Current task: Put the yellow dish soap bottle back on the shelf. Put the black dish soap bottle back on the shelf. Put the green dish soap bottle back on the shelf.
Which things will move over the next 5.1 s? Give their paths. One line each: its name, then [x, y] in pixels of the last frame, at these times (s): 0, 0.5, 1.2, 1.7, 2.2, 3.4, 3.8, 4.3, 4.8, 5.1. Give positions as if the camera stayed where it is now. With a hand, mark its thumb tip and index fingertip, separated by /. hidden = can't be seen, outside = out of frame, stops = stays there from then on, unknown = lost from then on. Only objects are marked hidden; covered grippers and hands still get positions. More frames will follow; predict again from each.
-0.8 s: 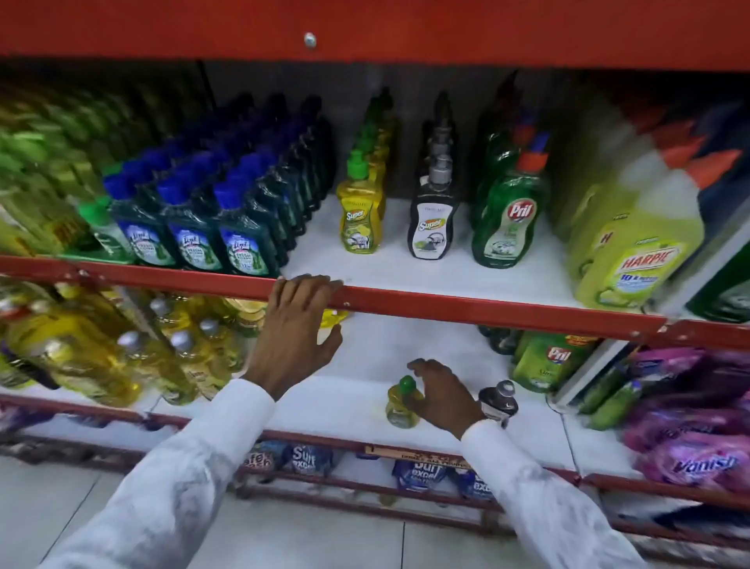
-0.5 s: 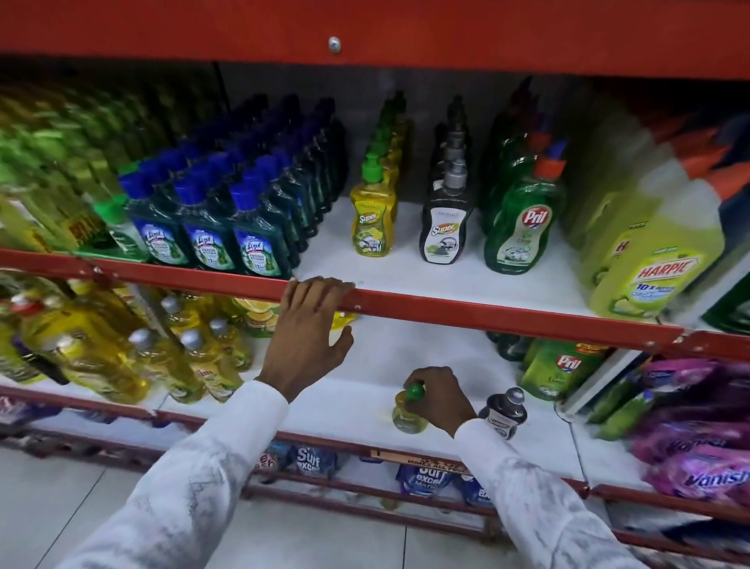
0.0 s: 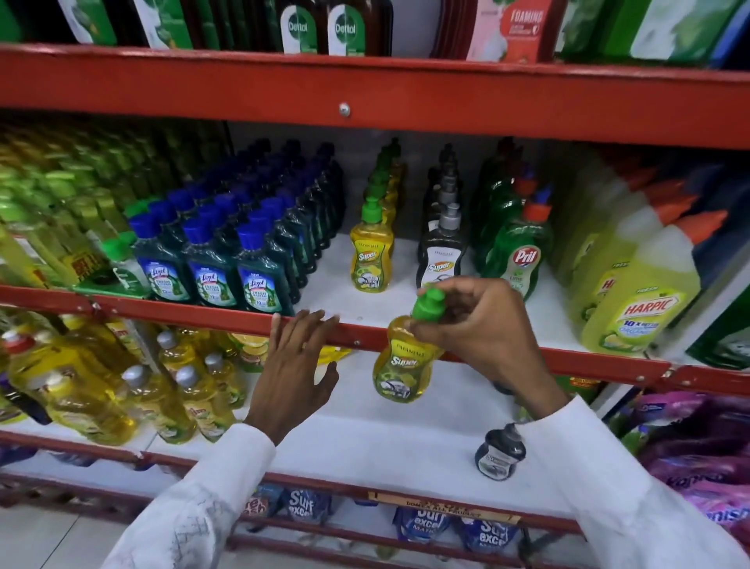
yellow dish soap bottle with green cap: [407, 352] [359, 272] stops
black dish soap bottle with grey cap: [499, 454] [499, 454] [499, 454] [499, 454] [506, 443] [432, 284] stops
green Pril dish soap bottle: [727, 338] [727, 338] [727, 338] [727, 338] [727, 338] [727, 338] [727, 338] outside outside [741, 287]
left hand: [332, 365]/[334, 319] [322, 363]/[327, 318] [381, 365]/[382, 327] [437, 374]/[438, 331] [441, 369]/[440, 330] [418, 370]/[419, 328] [510, 378]/[517, 342] [530, 385]/[535, 343] [518, 382]/[524, 342] [495, 379]/[500, 338]
right hand: [408, 327]/[418, 299] [345, 244]/[367, 222] [404, 280]/[417, 241] [519, 427]/[530, 406] [509, 440]/[510, 432] [428, 258]/[439, 240] [639, 293]/[644, 275] [727, 311]/outside outside [636, 290]/[693, 284]

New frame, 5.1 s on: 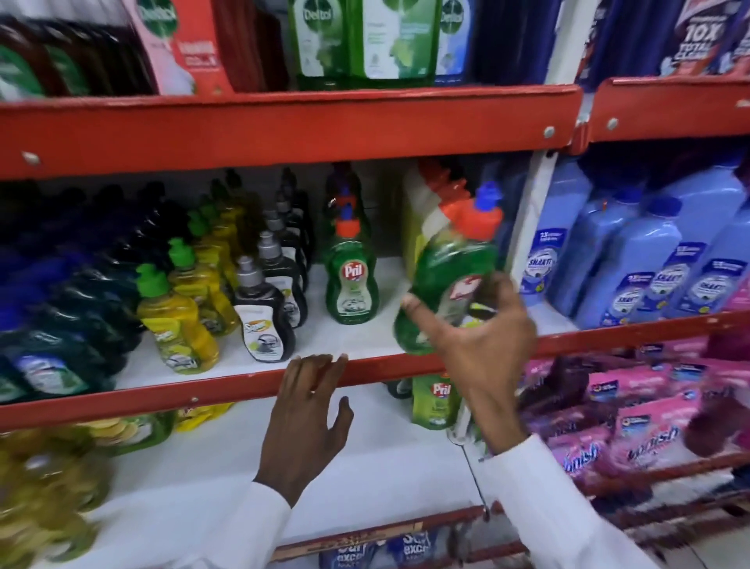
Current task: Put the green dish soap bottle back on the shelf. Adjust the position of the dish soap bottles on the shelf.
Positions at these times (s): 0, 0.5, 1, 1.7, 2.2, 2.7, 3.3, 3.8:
black dish soap bottle with grey cap: [262, 318] [262, 318] [262, 318] [262, 318] [262, 318] [278, 315] stops
green Pril dish soap bottle: [449, 282] [353, 301] [356, 300] stops
left hand: [343, 400]/[342, 357] [324, 403]/[324, 362] [342, 343]/[325, 310] [342, 340]/[331, 312] [240, 345]/[225, 320] [269, 347]/[267, 326] [261, 350]/[250, 321] [168, 364]/[175, 337]
right hand: [411, 292]/[465, 275] [318, 307]/[377, 286] [373, 334]/[381, 302] [379, 334]/[381, 310] [311, 351]/[307, 327] [299, 342]/[293, 316] [298, 341]/[304, 313] [211, 353]/[207, 327]

